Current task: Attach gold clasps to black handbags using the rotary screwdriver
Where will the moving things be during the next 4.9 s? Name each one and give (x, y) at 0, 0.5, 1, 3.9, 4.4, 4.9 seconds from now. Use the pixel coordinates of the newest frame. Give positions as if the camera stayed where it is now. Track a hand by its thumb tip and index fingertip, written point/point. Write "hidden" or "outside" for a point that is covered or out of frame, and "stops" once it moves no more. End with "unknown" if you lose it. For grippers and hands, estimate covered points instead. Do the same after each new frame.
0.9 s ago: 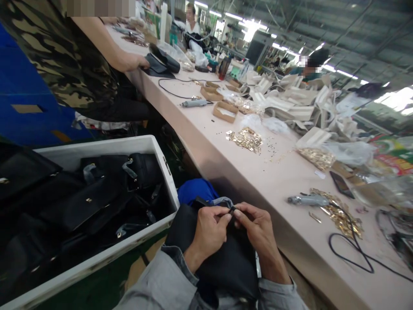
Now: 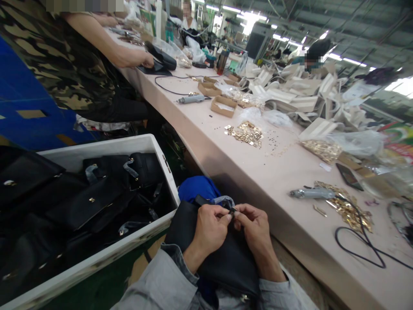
black handbag: (218, 256) (217, 256) (221, 256) hidden (227, 231) (221, 253)
right hand: (233, 210)/(233, 215) (235, 210)/(235, 216) (230, 211)/(230, 217) (257, 165)/(254, 169) (254, 170)/(254, 171) (254, 172)/(253, 171)

